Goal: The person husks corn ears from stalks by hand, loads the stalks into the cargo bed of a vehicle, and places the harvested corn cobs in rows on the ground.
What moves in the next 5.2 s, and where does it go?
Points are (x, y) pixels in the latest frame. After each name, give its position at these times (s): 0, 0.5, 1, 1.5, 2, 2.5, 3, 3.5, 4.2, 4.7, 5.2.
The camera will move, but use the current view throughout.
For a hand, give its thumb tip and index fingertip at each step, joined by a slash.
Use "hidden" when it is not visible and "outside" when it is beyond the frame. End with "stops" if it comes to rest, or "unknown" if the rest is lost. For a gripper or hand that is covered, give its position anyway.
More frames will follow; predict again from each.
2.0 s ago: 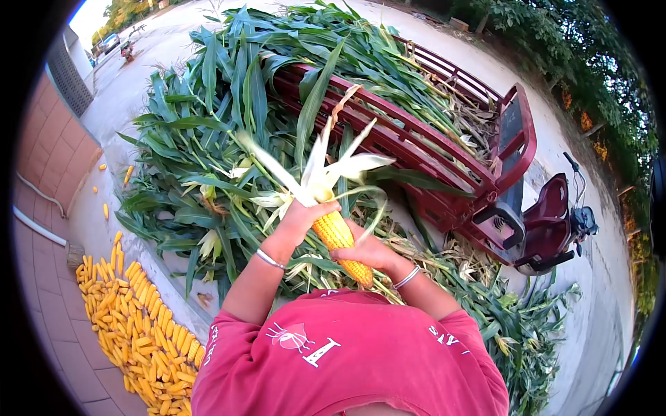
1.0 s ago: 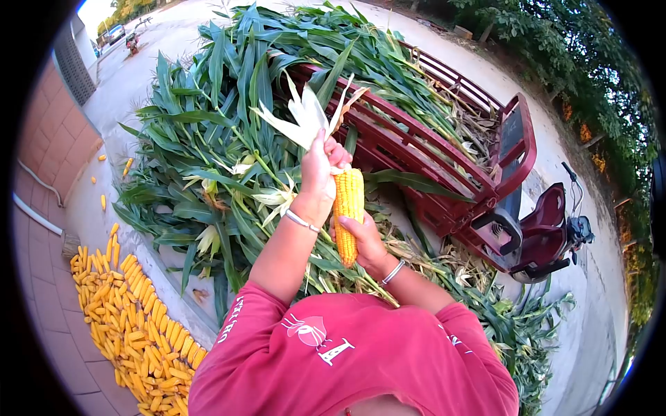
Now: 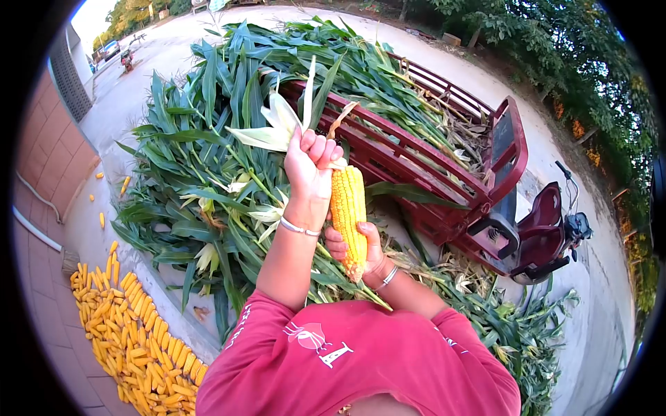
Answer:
yellow corn cob: (349, 218) (337, 219) (333, 244) (317, 267) hidden hidden hidden hidden hidden hidden hidden
pale corn husk bunch: (286, 127) (312, 112) (349, 151) (311, 246) stops
leafy corn stalk: hidden hidden hidden hidden hidden hidden hidden (409, 114) (396, 75) (374, 89) (383, 152)
left hand: (299, 125)/(305, 151) (306, 130)/(313, 147) (329, 192)/(316, 175) (315, 282)/(316, 272) (147, 308)/(149, 306) (282, 207)/(285, 208) (412, 119)/(412, 119) (436, 137)/(437, 136) (441, 105)/(440, 101) (412, 128)/(411, 128) (472, 329)/(475, 328)
right hand: (366, 224)/(330, 218) (341, 224)/(326, 220) (332, 247)/(331, 254) (373, 242)/(357, 258) (366, 246)/(359, 250) (429, 164)/(438, 147) (443, 164)/(448, 155) (444, 164)/(449, 157) (444, 165)/(448, 156) (421, 180)/(424, 167) (440, 255)/(449, 240)

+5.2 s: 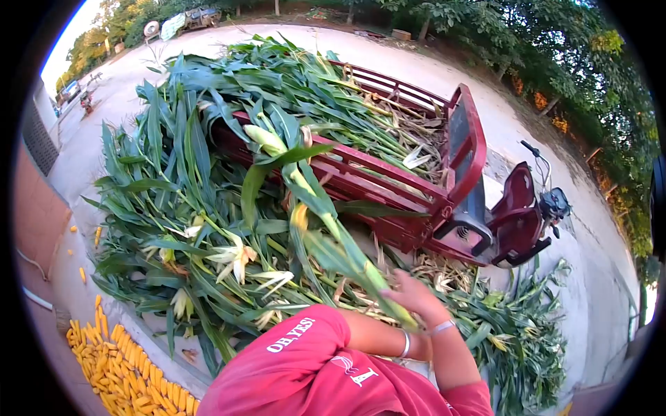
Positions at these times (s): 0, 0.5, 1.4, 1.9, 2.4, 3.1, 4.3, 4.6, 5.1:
leafy corn stalk: (307, 187) (300, 210) (301, 248) (278, 240) (284, 319) (336, 291) (320, 311) (327, 314) (310, 284)
yellow corn cob: (266, 140) (268, 168) (275, 201) (241, 163) (290, 257) (353, 241) (351, 259) (365, 244) (356, 243)
left hand: (438, 357)/(442, 353) (366, 338)/(373, 336) (250, 166)/(261, 164) (189, 149)/(188, 128) (297, 241)/(291, 204) (266, 260)/(286, 269) (316, 242)/(327, 263) (310, 217)/(346, 246) (326, 309)/(330, 306)
right hand: (383, 293)/(394, 271) (374, 312)/(380, 311) (390, 393)/(397, 387) (340, 340)/(344, 331) (263, 201)/(252, 166) (373, 187)/(346, 178) (402, 199)/(360, 198) (348, 197)/(371, 188) (383, 190)/(382, 182)

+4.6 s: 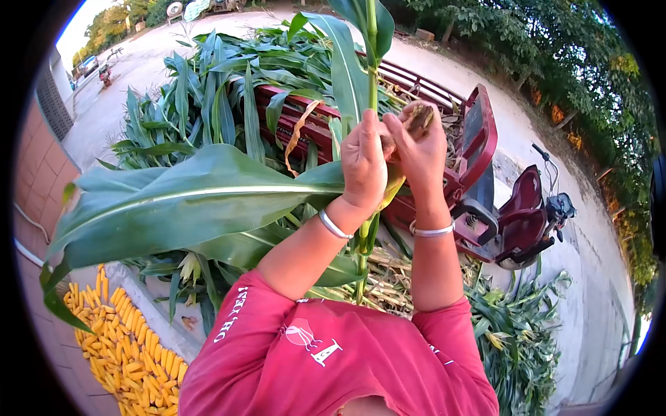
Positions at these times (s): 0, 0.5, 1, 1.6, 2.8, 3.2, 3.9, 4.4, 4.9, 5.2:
leafy corn stalk: (367, 213) (341, 206) (272, 182) (297, 157) (374, 184) (366, 187) (357, 189) (356, 209) (370, 237) (394, 240)
yellow corn cob: (404, 151) (389, 171) (341, 184) (338, 184) (389, 155) (385, 164) (365, 153) (354, 166) (365, 170) (371, 170)
left hand: (370, 117)/(391, 149) (352, 241)/(355, 242) (328, 217)/(317, 206) (351, 164)/(329, 146) (363, 152)/(366, 157) (351, 216)/(348, 218) (311, 190)/(311, 181) (378, 164)/(366, 149) (384, 153)/(375, 137) (391, 159)/(383, 141)
right hand: (393, 117)/(408, 115) (416, 122)/(415, 116) (386, 139)/(344, 135) (352, 137)/(336, 120) (397, 115)/(395, 110) (417, 121)/(397, 116) (416, 131)/(406, 133) (371, 230)/(367, 233) (364, 260)/(363, 259) (376, 241)/(392, 208)

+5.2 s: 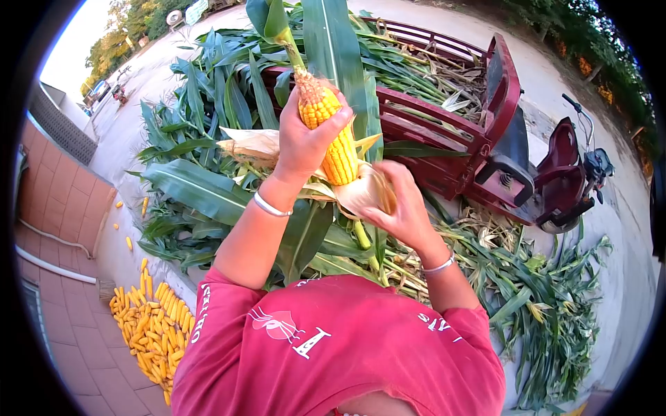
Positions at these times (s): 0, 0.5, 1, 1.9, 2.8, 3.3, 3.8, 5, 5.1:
leafy corn stalk: (349, 208) (339, 207) (332, 200) (301, 188) (215, 174) stops
yellow corn cob: (328, 130) (344, 129) (335, 126) (346, 168) (245, 181) (280, 208) (291, 228) (312, 235) (312, 238)
pale husk leaf: hidden hidden hidden hidden hidden (235, 137) (243, 158) (297, 155) (288, 156)
left hand: (349, 113)/(337, 95) (373, 117)/(358, 96) (366, 104)/(355, 97) (382, 174)/(375, 151) (268, 182)/(249, 163) (281, 219)/(279, 202) (293, 230)/(290, 223) (288, 194)/(297, 197) (283, 191)/(293, 198)
right hand: (363, 209)/(378, 171) (336, 204)/(333, 172) (321, 189)/(326, 167) (293, 188)/(302, 160) (261, 166)/(254, 170) (278, 174)/(268, 176) (290, 190)/(276, 209) (300, 235)/(304, 213) (301, 235)/(304, 218)

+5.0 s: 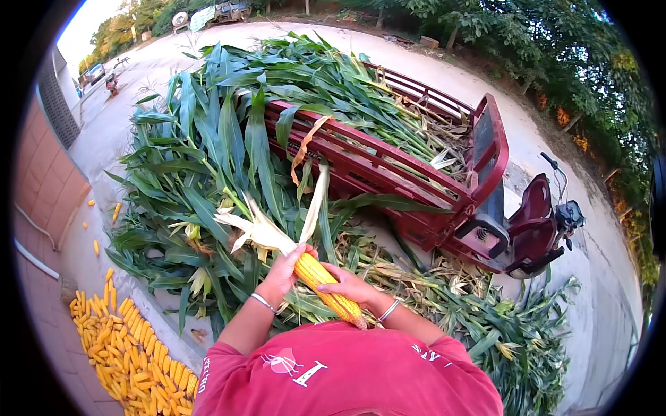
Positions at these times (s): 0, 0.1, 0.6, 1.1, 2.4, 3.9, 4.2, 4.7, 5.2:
yellow corn cob: (326, 286) (326, 290) (322, 276) (331, 264) (67, 315) hidden hidden hidden hidden
pale husk leaf: (315, 206) (307, 206) (285, 186) (263, 186) hidden hidden hidden hidden hidden
leafy corn stalk with green ear: hidden hidden hidden hidden hidden (379, 117) (387, 128) (381, 91) (343, 79)
left hand: (303, 244)/(310, 247) (300, 240)/(307, 248) (283, 213)/(285, 227) (276, 203)/(274, 216) (108, 352)/(115, 346) (406, 132)/(404, 130) (414, 149)/(414, 150) (426, 119)/(423, 115) (389, 132)/(382, 129)
right hand: (320, 287)/(317, 264) (321, 288)/(317, 269) (316, 289)/(316, 255) (333, 262)/(318, 262) (372, 299)/(372, 303) (424, 172)/(428, 164) stops

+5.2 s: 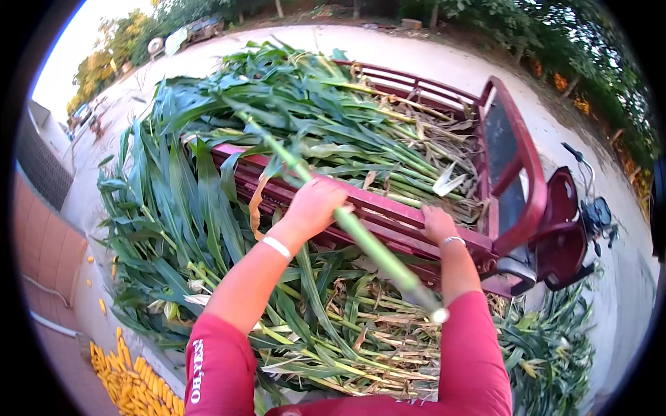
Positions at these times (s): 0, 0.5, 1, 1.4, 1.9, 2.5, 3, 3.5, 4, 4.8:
leafy corn stalk with green ear: (255, 127) (218, 262) (240, 312) (248, 308) (214, 340) (148, 384) outside hidden hidden hidden
left hand: (349, 208)/(336, 204) (369, 375)/(362, 373) (327, 357)/(313, 337) (294, 309)/(297, 306) (238, 398)/(245, 389) outside outside unknown
right hand: (419, 230)/(427, 211) outside/(365, 405) outside outside outside outside unknown

